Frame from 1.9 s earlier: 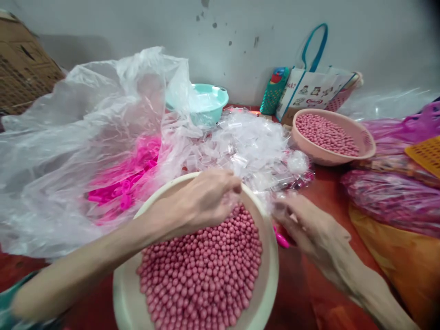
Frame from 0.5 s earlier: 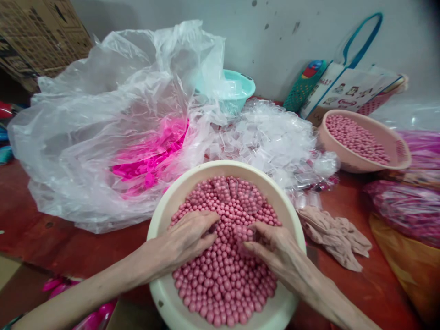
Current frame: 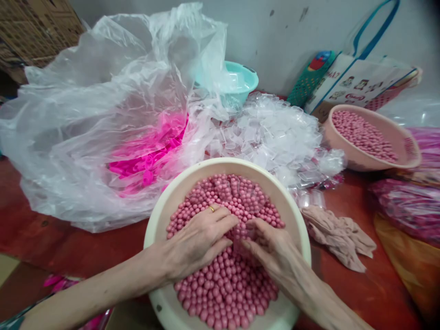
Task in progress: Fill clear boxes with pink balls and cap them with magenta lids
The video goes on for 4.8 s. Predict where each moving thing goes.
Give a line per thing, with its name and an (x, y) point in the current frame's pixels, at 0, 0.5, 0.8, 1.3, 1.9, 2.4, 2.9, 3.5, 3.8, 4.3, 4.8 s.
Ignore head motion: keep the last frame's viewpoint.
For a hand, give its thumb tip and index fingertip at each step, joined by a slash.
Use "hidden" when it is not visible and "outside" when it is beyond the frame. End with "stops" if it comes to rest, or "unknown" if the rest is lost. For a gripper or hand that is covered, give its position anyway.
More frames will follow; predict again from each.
small clear plastic box: (242, 234) (269, 204) stops
small clear plastic box: hidden (210, 228) (219, 229) (222, 229) (225, 231) (229, 233) (229, 226) (211, 200) (213, 186) hidden hidden
left hand: (227, 240)/(244, 227) (206, 241)/(207, 239) (216, 240)/(221, 236) (202, 250)/(220, 230) (221, 239)/(228, 228) (228, 241)/(235, 232) (223, 239)/(230, 225) (209, 207)/(211, 201) (210, 200)/(214, 194) (209, 230)/(214, 229) (215, 248)/(228, 232)
right hand: (249, 240)/(246, 231) (275, 210)/(274, 211) (247, 234)/(244, 217) (258, 252)/(245, 251) (234, 240)/(233, 242) (235, 237)/(232, 245) (231, 233)/(227, 235) (249, 224)/(245, 218) (294, 184)/(295, 175) (294, 207)/(285, 196) unknown

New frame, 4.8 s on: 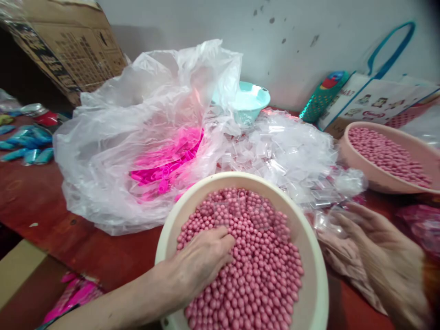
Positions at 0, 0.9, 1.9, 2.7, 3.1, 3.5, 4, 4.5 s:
small clear plastic box: hidden hidden hidden (254, 244) (255, 251) (256, 257) (257, 252) (248, 233)
small clear plastic box: hidden (223, 244) hidden (229, 247) (231, 247) (232, 246) (233, 246) (213, 216)
left hand: (223, 265)/(237, 248) (222, 248)/(222, 248) (221, 277)/(232, 261) (230, 262)/(238, 251) (219, 270)/(238, 267) (238, 250)/(240, 255) (234, 258)/(235, 253) (205, 226)/(214, 218)

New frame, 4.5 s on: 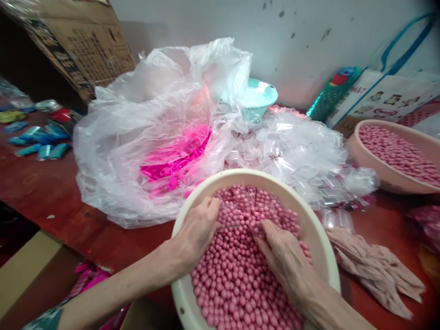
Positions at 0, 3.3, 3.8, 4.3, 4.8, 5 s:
large translucent plastic bag of magenta lids: (157, 140) (151, 152) stops
left hand: (216, 220)/(223, 214) (200, 192)/(203, 189) (196, 188)/(193, 189) (188, 178)/(183, 181) (184, 168)/(183, 164) (195, 183)/(196, 178)
right hand: (263, 238)/(264, 248) (206, 176)/(206, 175) (208, 170)/(210, 166) (213, 167)/(215, 163) (212, 151)/(217, 154) (214, 146)/(216, 151)

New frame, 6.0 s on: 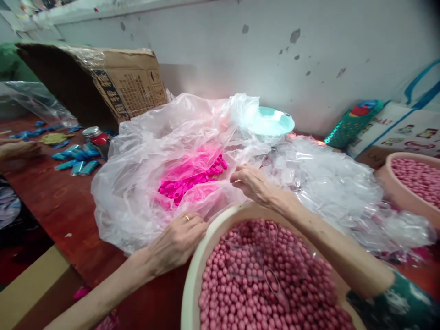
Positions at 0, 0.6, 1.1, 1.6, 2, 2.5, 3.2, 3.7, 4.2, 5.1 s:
large translucent plastic bag of magenta lids: (172, 172) (175, 168) (181, 164) (174, 176) (173, 179) (169, 181) (167, 180) (175, 180) stops
bunch of magenta lids: hidden hidden hidden hidden hidden hidden (192, 161) (227, 170) (242, 196) (178, 153)
left hand: (199, 227)/(207, 220) (176, 188)/(177, 188) (151, 162)/(149, 159) unknown
right hand: (240, 184)/(232, 187) (233, 174)/(235, 178) (246, 151)/(244, 161) (261, 195)/(256, 200) (251, 197)/(246, 202) (252, 200)/(246, 199) (250, 201)/(242, 200) (262, 185)/(256, 166) (318, 190)/(310, 183) (317, 208)/(308, 199)

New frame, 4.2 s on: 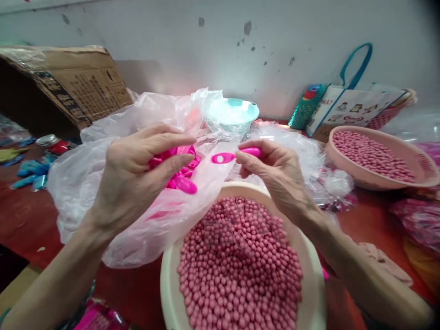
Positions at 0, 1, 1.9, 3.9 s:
bunch of magenta lids: (175, 167) (139, 149) hidden hidden
left hand: (201, 165)/(210, 150) (150, 152)/(157, 145) (247, 184)/(251, 186) (217, 281)/(235, 270)
right hand: (238, 156)/(237, 153) (274, 180)/(267, 174) (289, 181)/(279, 181) (254, 296)/(238, 286)

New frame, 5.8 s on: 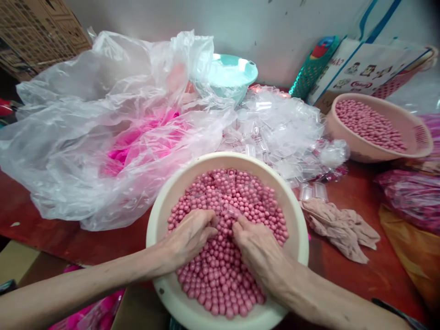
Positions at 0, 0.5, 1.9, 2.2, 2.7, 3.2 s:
small clear plastic box: (217, 223) (222, 229) (232, 196) (228, 197) (228, 218) (221, 223)
small clear plastic box: (234, 215) (241, 233) (254, 213) (252, 215) (261, 209) hidden
left hand: (213, 227)/(214, 233) (220, 239)/(220, 231) (237, 204)/(238, 200) (232, 204)/(234, 202) (228, 224)/(229, 221) (218, 229)/(223, 212)
right hand: (245, 241)/(233, 245) (244, 235)/(243, 238) (262, 220)/(254, 213) (260, 224)/(258, 219) (266, 213)/(264, 211) (243, 270)/(234, 245)

